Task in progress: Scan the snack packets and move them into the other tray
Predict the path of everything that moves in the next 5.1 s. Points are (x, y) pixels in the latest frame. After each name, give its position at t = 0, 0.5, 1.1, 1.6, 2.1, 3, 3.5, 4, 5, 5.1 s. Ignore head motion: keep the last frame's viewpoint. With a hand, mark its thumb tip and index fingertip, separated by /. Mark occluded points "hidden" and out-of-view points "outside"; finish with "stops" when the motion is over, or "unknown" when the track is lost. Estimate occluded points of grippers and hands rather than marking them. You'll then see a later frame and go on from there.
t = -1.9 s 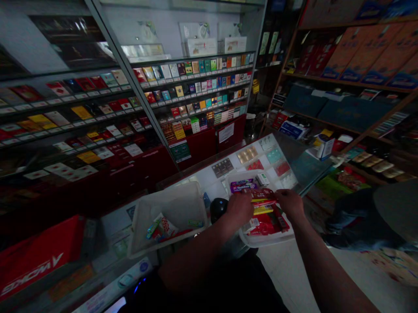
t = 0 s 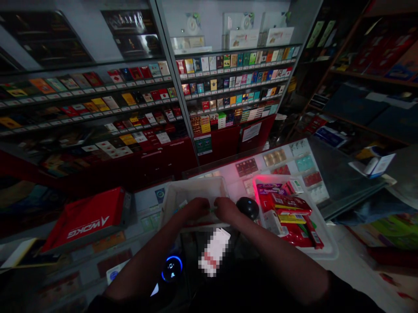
green gum pack: hidden (204, 212) (207, 204) (221, 192) (243, 187) (253, 195) (253, 194) (254, 194) (273, 197) (282, 203)
left hand: (206, 213)/(208, 211) (202, 209)/(202, 212) (203, 204)/(205, 201) (215, 196)/(213, 192) (237, 189)/(235, 187) (246, 193)/(247, 191) (245, 192)/(247, 190) (246, 192)/(248, 191) (267, 193)/(268, 193) (275, 199)/(277, 200)
right hand: (219, 211)/(215, 206) (214, 210)/(210, 212) (211, 205)/(212, 205) (229, 194)/(227, 191) (252, 189)/(250, 187) (263, 197)/(261, 195) (264, 197)/(261, 194) (266, 198)/(262, 196) (284, 202)/(279, 195) (291, 209)/(286, 200)

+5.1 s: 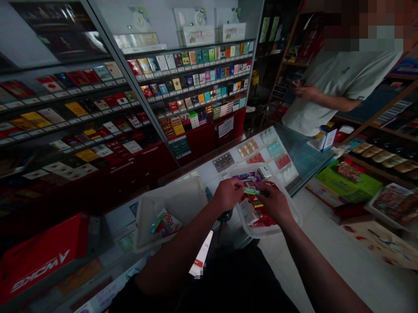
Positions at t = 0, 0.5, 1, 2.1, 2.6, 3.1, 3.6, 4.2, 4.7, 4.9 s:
green gum pack: (251, 191) (270, 211) hidden (268, 209) (268, 209) (268, 209) (268, 209) (268, 209) hidden hidden
white patterned snack packet: (170, 223) (170, 223) (170, 223) (169, 223) (169, 222) (170, 211) (178, 197) (191, 187) (213, 182) (222, 180)
left hand: (243, 189)/(245, 190) (267, 219)/(268, 215) (252, 217)/(256, 216) (163, 216)/(163, 209) (163, 218)/(163, 214) (159, 209)/(162, 208) (166, 200)/(166, 197) (178, 191)/(180, 191) (200, 184)/(201, 183) (209, 183)/(210, 180)
right hand: (259, 195)/(255, 188) (277, 211)/(273, 204) (260, 197)/(258, 191) (180, 223)/(182, 218) (180, 227)/(182, 220) (188, 210)/(188, 209) (195, 194)/(193, 189) (207, 183)/(205, 185) (228, 178)/(227, 181) (237, 178)/(234, 180)

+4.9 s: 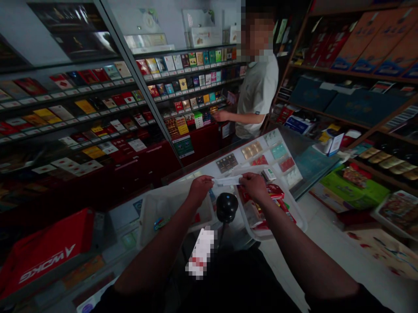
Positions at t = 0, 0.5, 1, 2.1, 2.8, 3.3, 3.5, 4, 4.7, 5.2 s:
white patterned snack packet: (227, 181) (234, 185) (234, 186) (275, 212) (273, 220) (280, 214) stops
green and blue gum pack: (159, 223) (159, 223) (159, 223) (159, 223) (159, 223) (159, 223) (159, 223) hidden hidden (169, 212)
left hand: (214, 183)/(214, 181) (221, 185)/(222, 183) (221, 187)/(223, 184) (265, 216)/(267, 216) (264, 226)/(267, 225) (225, 232)/(226, 236) (194, 225)/(196, 227) (162, 227)/(164, 224) (161, 229)/(164, 228) (163, 216)/(168, 213)
right hand: (242, 179)/(239, 181) (249, 184)/(247, 186) (249, 185)/(247, 186) (287, 200)/(285, 203) (272, 193)/(272, 196) (218, 202)/(217, 206) (199, 209)/(197, 212) (177, 216)/(177, 214) (168, 228)/(169, 223) (175, 212)/(172, 213)

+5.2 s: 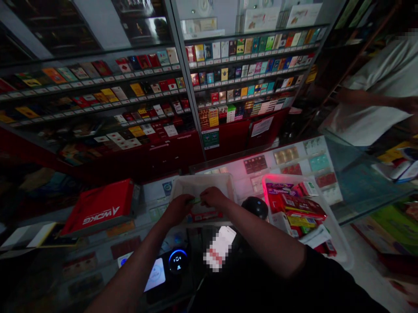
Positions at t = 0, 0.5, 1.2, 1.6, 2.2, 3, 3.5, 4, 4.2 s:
green and blue gum pack: (197, 201) (214, 191) (250, 182) (260, 185) (258, 189) (257, 188) (277, 187) (285, 188) (282, 188)
left hand: (192, 203)/(196, 201) (210, 196)/(208, 190) (243, 181)/(242, 180) (255, 182)/(253, 182) (255, 184)/(252, 184) (252, 184)/(252, 185) (270, 185)/(270, 185) (279, 188)/(279, 189) (268, 186)/(267, 187)
right hand: (202, 201)/(198, 202) (221, 190)/(218, 186) (258, 180)/(255, 181) (268, 182)/(266, 185) (265, 191)/(263, 188) (266, 190)/(263, 188) (288, 186)/(283, 186) (295, 188)/(293, 186) (291, 186)/(289, 182)

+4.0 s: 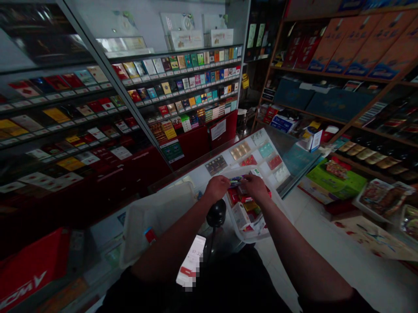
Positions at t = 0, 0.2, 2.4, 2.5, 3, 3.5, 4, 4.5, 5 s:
long red snack packet: hidden hidden (172, 236) (171, 232) (183, 205) (211, 190) (223, 191) (225, 190) (252, 197)
left hand: (229, 184)/(230, 184) (218, 185)/(219, 186) (155, 247)/(158, 246) (153, 245)/(158, 241) (165, 212)/(166, 209) (195, 192)/(195, 190) (207, 192)/(208, 190) (209, 190)/(212, 188) (236, 194)/(240, 193)
right hand: (242, 179)/(242, 178) (237, 178)/(237, 176) (184, 229)/(185, 225) unknown

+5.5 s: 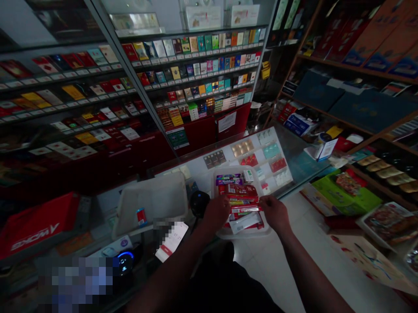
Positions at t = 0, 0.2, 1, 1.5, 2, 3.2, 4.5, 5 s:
small red and blue packet: (141, 217) (141, 217) hidden hidden (144, 219) (168, 190) (197, 184) (198, 184)
left hand: (228, 204)/(230, 204) (225, 206)/(228, 207) (140, 215)/(143, 212) (138, 223)/(139, 225) (140, 212)/(142, 214) (161, 186)/(164, 187) (190, 183)/(192, 180) (191, 182)/(194, 180)
right hand: (262, 200)/(260, 201) (261, 200)/(260, 201) (169, 213)/(167, 214) unknown

